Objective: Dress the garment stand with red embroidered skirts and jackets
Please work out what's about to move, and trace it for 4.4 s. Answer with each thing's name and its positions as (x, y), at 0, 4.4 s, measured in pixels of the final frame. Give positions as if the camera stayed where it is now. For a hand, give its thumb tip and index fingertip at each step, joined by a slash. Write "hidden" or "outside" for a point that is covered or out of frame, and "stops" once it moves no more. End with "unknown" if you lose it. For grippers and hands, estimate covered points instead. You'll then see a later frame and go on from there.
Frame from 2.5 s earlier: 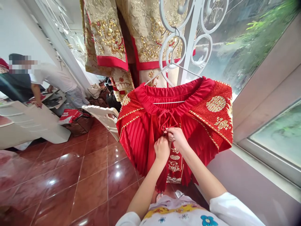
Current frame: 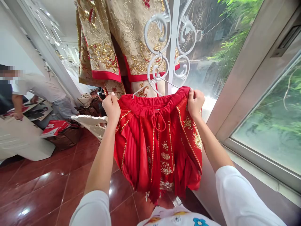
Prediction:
red pleated embroidered skirt: (159, 143) (150, 132)
right hand: (192, 90)/(192, 99) (88, 84)/(88, 84)

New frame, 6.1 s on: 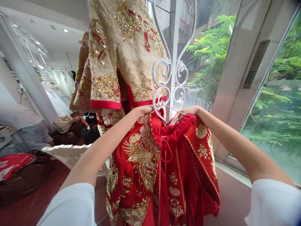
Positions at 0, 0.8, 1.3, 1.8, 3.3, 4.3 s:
red pleated embroidered skirt: (181, 169) (181, 169) (181, 169) (181, 169) (202, 165) (197, 168)
red jacket with gold phoenix embroidery: (135, 166) (135, 161) (136, 162) (133, 166) hidden (141, 155)

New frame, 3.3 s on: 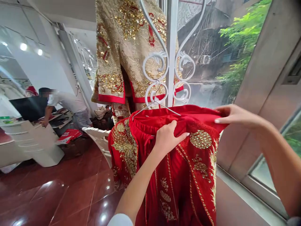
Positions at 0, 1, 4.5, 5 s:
red pleated embroidered skirt: (174, 173) (172, 174) hidden (170, 191)
red jacket with gold phoenix embroidery: hidden (130, 147) (203, 148) (186, 150)
left hand: (188, 134)/(176, 128) (187, 127)/(178, 124) unknown

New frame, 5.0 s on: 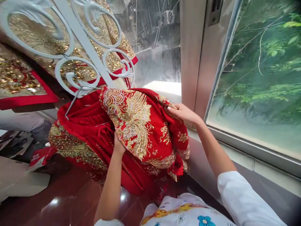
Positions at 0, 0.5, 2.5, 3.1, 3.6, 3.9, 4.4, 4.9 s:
red jacket with gold phoenix embroidery: (141, 129) (129, 134) (113, 139) (123, 132) (121, 141) (124, 143) (125, 139) (122, 145)
left hand: (119, 126)/(128, 123) (99, 132)/(104, 130) (57, 127)/(74, 132) (96, 151)/(90, 153) (118, 155)/(122, 157) (119, 149)/(123, 150) (110, 172)/(108, 173) (109, 178)/(113, 180)
right hand: (166, 109)/(169, 115) (155, 96)/(158, 105) (144, 77)/(150, 85) (142, 138)/(142, 131) (133, 153)/(139, 159) (132, 152)/(134, 156) (147, 156)/(147, 158) (145, 161)/(147, 166)

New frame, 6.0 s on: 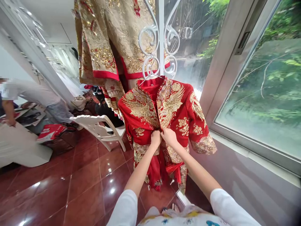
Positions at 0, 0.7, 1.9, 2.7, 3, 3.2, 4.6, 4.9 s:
red jacket with gold phoenix embroidery: (160, 119) (159, 120) (157, 117) (153, 115) (154, 115) (154, 115) (154, 112) (154, 111)
right hand: (162, 132)/(164, 133) (169, 110)/(167, 112) (157, 121)/(158, 127) (176, 150)/(180, 148) (172, 157)/(172, 154) (169, 156)/(168, 154) (163, 156)/(164, 156) (162, 156)/(164, 154)

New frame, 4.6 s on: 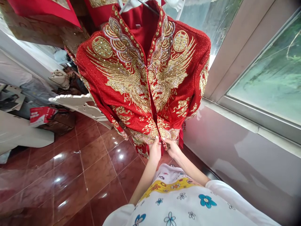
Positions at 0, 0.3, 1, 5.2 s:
right hand: (163, 138)/(164, 138) (162, 139)/(164, 136) (162, 139)/(163, 137) (152, 132)/(153, 134)

